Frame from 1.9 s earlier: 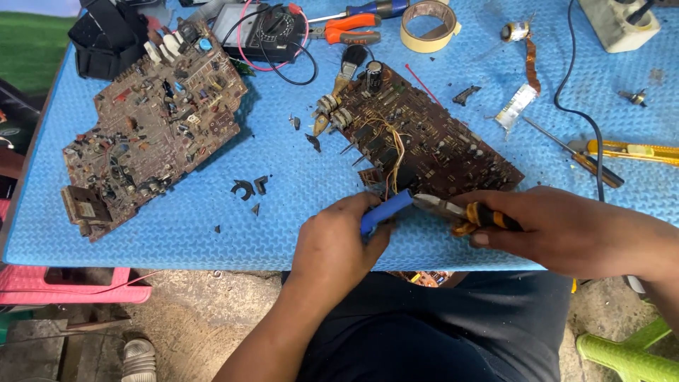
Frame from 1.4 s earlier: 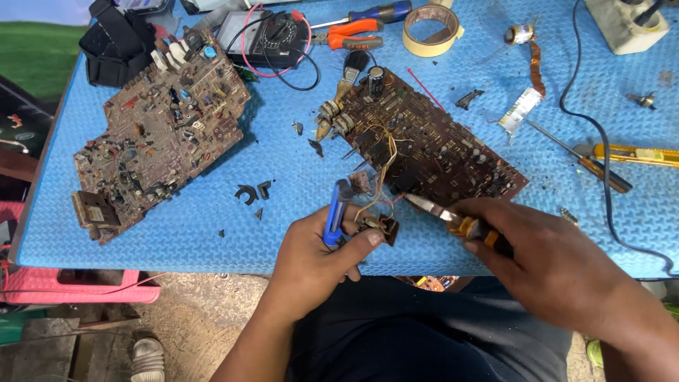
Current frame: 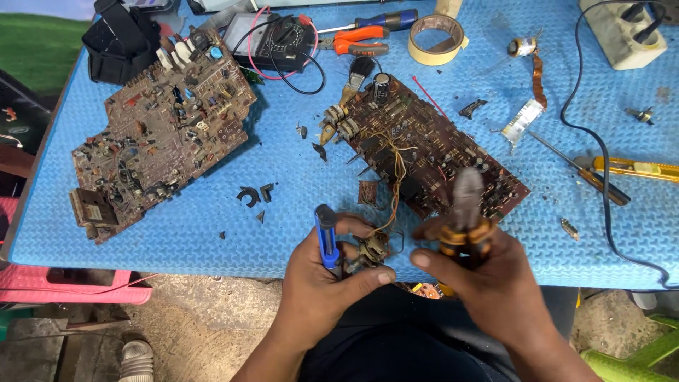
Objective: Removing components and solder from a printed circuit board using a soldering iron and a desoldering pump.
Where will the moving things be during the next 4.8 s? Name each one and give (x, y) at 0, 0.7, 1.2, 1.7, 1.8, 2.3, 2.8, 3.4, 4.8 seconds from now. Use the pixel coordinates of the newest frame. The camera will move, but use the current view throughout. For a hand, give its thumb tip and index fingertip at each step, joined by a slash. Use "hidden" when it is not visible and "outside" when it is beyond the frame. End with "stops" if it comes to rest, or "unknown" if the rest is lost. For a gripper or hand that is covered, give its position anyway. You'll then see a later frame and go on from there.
blue desoldering pump: (330, 250) (339, 257) (332, 253) (335, 254) (333, 253) (336, 251) (338, 257) (342, 258) (345, 247)
yellow and black cutting pliers: (467, 225) (459, 193) (459, 256) (453, 256) (452, 256) (453, 258) (454, 262) (458, 257) outside
small green potentiometer board with wires: (373, 248) (386, 248) (382, 246) (386, 252) (385, 250) (388, 250) (392, 250) (393, 242) (388, 240)
left hand: (390, 272)/(367, 238) (388, 265)/(380, 237) (373, 256)/(370, 233) (376, 254)/(372, 235) (375, 253)/(371, 234) (378, 250)/(372, 235) (381, 262)/(382, 233) (374, 249)/(386, 229) (383, 249)/(378, 226)
right hand: (418, 258)/(424, 243) (424, 223)/(436, 213) (507, 277)/(466, 229) (494, 260)/(453, 225) (499, 255)/(451, 220) (501, 253)/(452, 218) (481, 265)/(445, 224) (457, 269)/(445, 234) (665, 196)/outside

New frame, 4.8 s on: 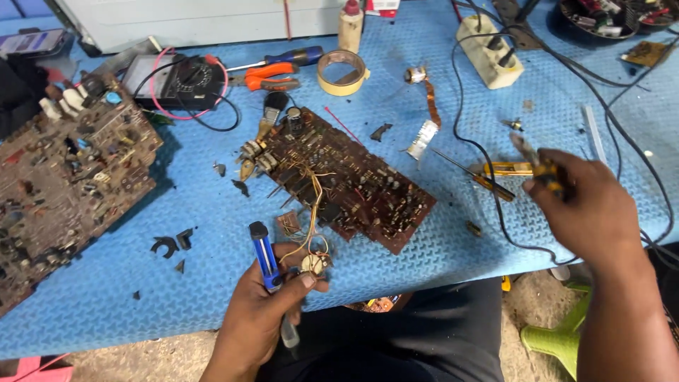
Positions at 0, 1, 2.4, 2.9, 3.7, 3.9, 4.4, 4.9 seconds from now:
blue desoldering pump: (272, 278) (274, 270) (261, 255) (256, 261) (263, 264) stops
yellow and black cutting pliers: (541, 167) (490, 147) (490, 147) (490, 147) (490, 147) (490, 147) hidden hidden
small green potentiometer board with wires: (314, 263) (317, 254) (294, 252) stops
orange soldering iron: hidden hidden hidden hidden (417, 234) (416, 240) (410, 251) (410, 253)
left hand: (309, 273)/(304, 251) (299, 269)/(297, 258) (274, 268)/(280, 240) (279, 276)/(275, 251) (290, 272)/(287, 246) stops

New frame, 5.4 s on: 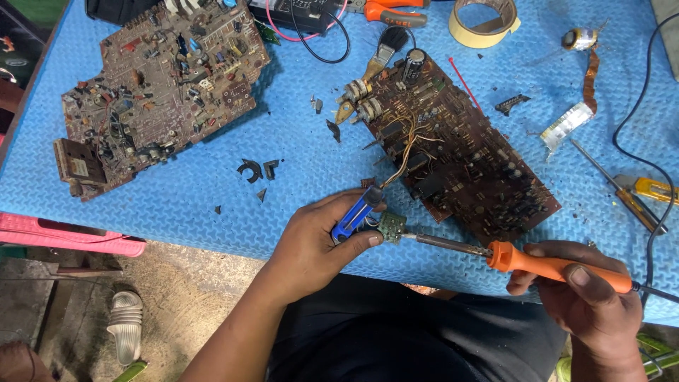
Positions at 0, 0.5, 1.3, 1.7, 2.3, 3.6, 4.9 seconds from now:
blue desoldering pump: (353, 218) (353, 219) (359, 220) (369, 222) (368, 219) stops
left hand: (380, 236)/(383, 207) (376, 233)/(383, 207) (377, 227)/(387, 211) (406, 264)/(389, 201) (390, 242)/(383, 196) stops
right hand: (567, 269)/(531, 246) (562, 269)/(528, 250) (561, 270)/(533, 249) (562, 271)/(534, 247) (563, 270)/(535, 246) (557, 273)/(528, 248) (557, 279)/(535, 253)

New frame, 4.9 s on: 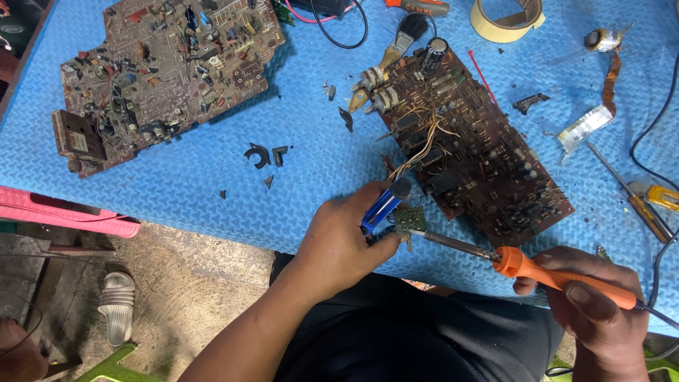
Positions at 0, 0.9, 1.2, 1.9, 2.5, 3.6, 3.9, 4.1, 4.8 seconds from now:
blue desoldering pump: (381, 210) (306, 202) (327, 222) (251, 223) (278, 201) (348, 233) (361, 250) (337, 237) (387, 221)
orange soldering iron: (513, 262) (514, 266) (514, 264) (513, 265) (512, 264) (512, 265) (513, 264) (514, 263) (527, 255)
left hand: (402, 237)/(394, 188) (310, 178)/(304, 115) (332, 205)/(340, 134) (174, 186)/(264, 241) (282, 188)/(261, 158) (375, 228)/(363, 220) (399, 241)/(391, 238) (382, 236)/(359, 214) (409, 242)/(394, 209)
right hand: (568, 283)/(547, 256) (559, 289)/(529, 272) (559, 285)/(536, 259) (563, 287)/(539, 259) (561, 288)/(538, 259) (562, 288)/(536, 260) (562, 288)/(536, 261) (563, 287)/(541, 259) (583, 277)/(553, 248)

